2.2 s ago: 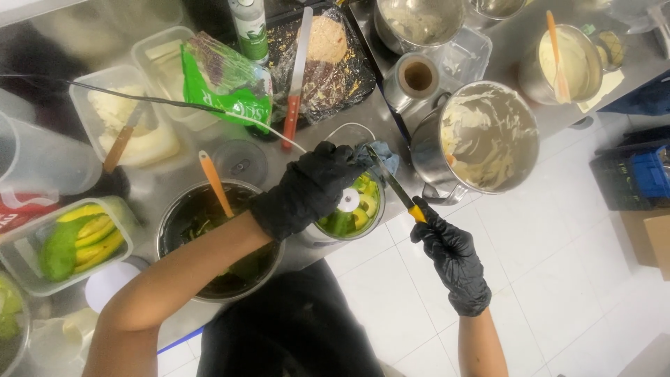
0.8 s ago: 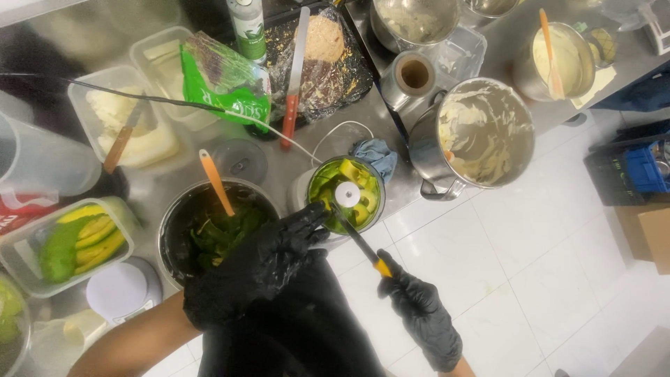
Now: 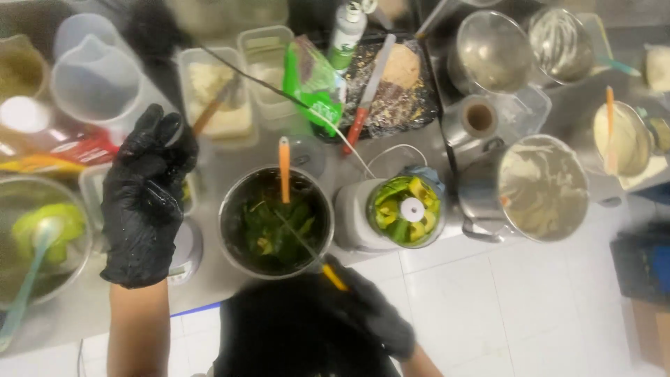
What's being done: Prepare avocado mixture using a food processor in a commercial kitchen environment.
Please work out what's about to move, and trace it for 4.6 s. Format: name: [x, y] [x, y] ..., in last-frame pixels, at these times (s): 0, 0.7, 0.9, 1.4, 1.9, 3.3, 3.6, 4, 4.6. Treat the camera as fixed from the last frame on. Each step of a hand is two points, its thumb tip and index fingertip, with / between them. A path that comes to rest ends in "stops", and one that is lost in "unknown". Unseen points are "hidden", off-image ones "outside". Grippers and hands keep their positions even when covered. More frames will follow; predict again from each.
yellow-handled knife: [314, 254] [158, 192] stops
clear food processor lid: [301, 155] [301, 155] [301, 155] [321, 136] [365, 183] [426, 211] stops
left hand: [154, 161]/[157, 117] [116, 219]/[111, 196] [206, 215]/[205, 192] [241, 228]/[252, 211] [317, 155]/[345, 155] [398, 192]/[431, 160] [423, 182]/[446, 155] [425, 192]/[448, 162] [409, 229]/[428, 204]
right hand: [348, 297]/[336, 269] [268, 168]/[265, 154] [330, 162]/[332, 161] [338, 142]/[343, 133] [401, 215]/[413, 191] [416, 242]/[451, 225] [394, 243]/[443, 240] [418, 256]/[425, 237] [424, 254]/[430, 244]

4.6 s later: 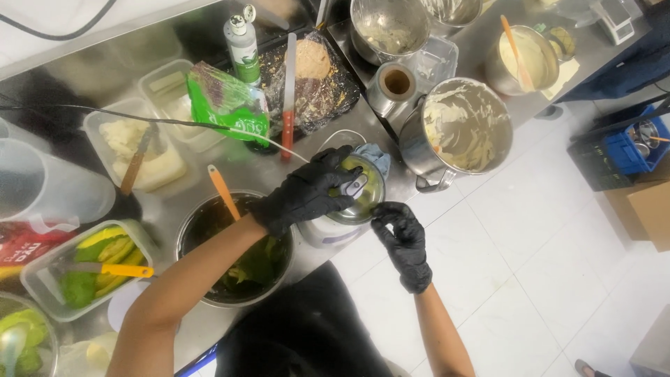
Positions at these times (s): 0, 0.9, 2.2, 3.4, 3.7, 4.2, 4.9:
left hand: [349, 207]/[356, 178] [352, 197]/[366, 180] [347, 203]/[364, 183] [350, 201]/[365, 177] [353, 197]/[366, 178] [354, 200]/[361, 180] [349, 189]/[357, 160]
right hand: [374, 224]/[375, 213] [340, 240]/[364, 207] [341, 238]/[363, 204] [372, 217]/[376, 202] [379, 159]/[372, 148] [361, 154]/[353, 151] [366, 154]/[358, 150]

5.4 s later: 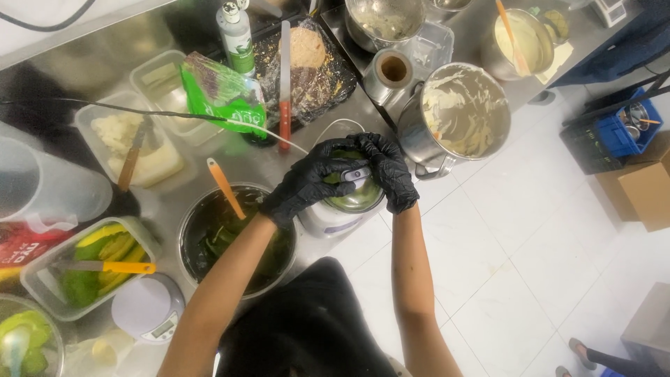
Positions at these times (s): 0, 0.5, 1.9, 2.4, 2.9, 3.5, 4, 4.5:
left hand: [353, 188]/[360, 161] [353, 189]/[362, 163] [351, 190]/[324, 141] [332, 175]/[322, 146] [327, 175]/[322, 147] [319, 177]/[312, 147] [318, 205]/[308, 167] [324, 203]/[312, 171]
right hand: [364, 141]/[355, 138] [364, 141]/[356, 139] [366, 143]/[353, 140] [372, 151]/[360, 144] [372, 148]/[361, 142] [373, 149]/[361, 141] [388, 171]/[384, 158] [387, 178]/[385, 163]

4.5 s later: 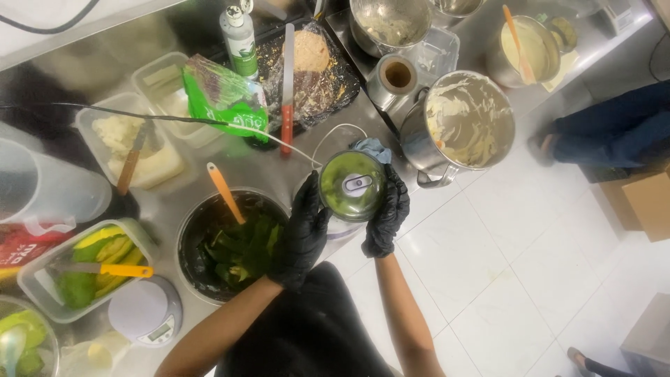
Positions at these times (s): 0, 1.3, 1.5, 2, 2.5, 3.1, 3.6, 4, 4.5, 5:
blue cleaning cloth: [374, 150] [374, 150] [374, 150] [395, 199] [357, 276] [370, 258] [378, 235] [352, 239] [365, 241] [355, 248]
left hand: [327, 211]/[317, 179] [332, 209]/[320, 174] [321, 213]/[307, 178] [296, 256]/[317, 251] [362, 258]/[374, 258] [370, 258]/[361, 239] [337, 236]/[310, 201] [337, 236]/[317, 175] stops
right hand: [391, 187]/[389, 171] [395, 164]/[383, 148] [391, 155]/[384, 143] [410, 193]/[395, 189] [360, 298]/[378, 270] [382, 265]/[376, 247] [375, 210]/[379, 186] [353, 245]/[357, 222] [372, 216]/[378, 193] [358, 237]/[361, 228]

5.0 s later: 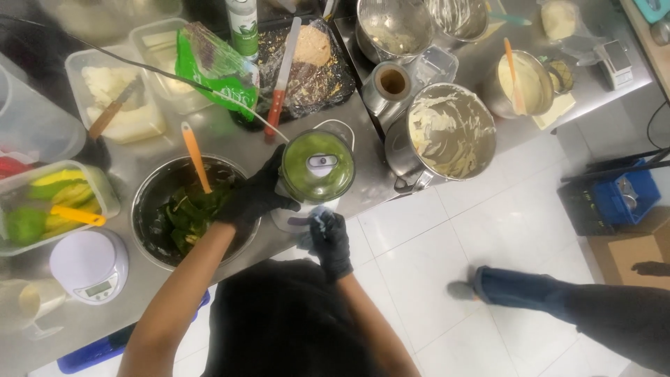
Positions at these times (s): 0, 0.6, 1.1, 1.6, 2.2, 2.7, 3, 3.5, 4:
blue cleaning cloth: [315, 227] [331, 213] [343, 210] [333, 218] [326, 227] [307, 239] [277, 199] [315, 205] [285, 189]
left hand: [297, 208]/[284, 144] [295, 207]/[284, 145] [298, 208]/[286, 144] [298, 208]/[288, 142] [297, 207]/[282, 141] [291, 240]/[292, 225] [286, 204]/[262, 179] [327, 217]/[319, 201] [288, 185]/[279, 170]
right hand: [321, 218]/[326, 210] [324, 216]/[329, 211] [345, 168]/[344, 157] [343, 180]/[347, 164] [340, 194]/[336, 186] [317, 240]/[307, 221] [344, 232]/[337, 217] [351, 218]/[352, 197] [342, 211]/[345, 194]

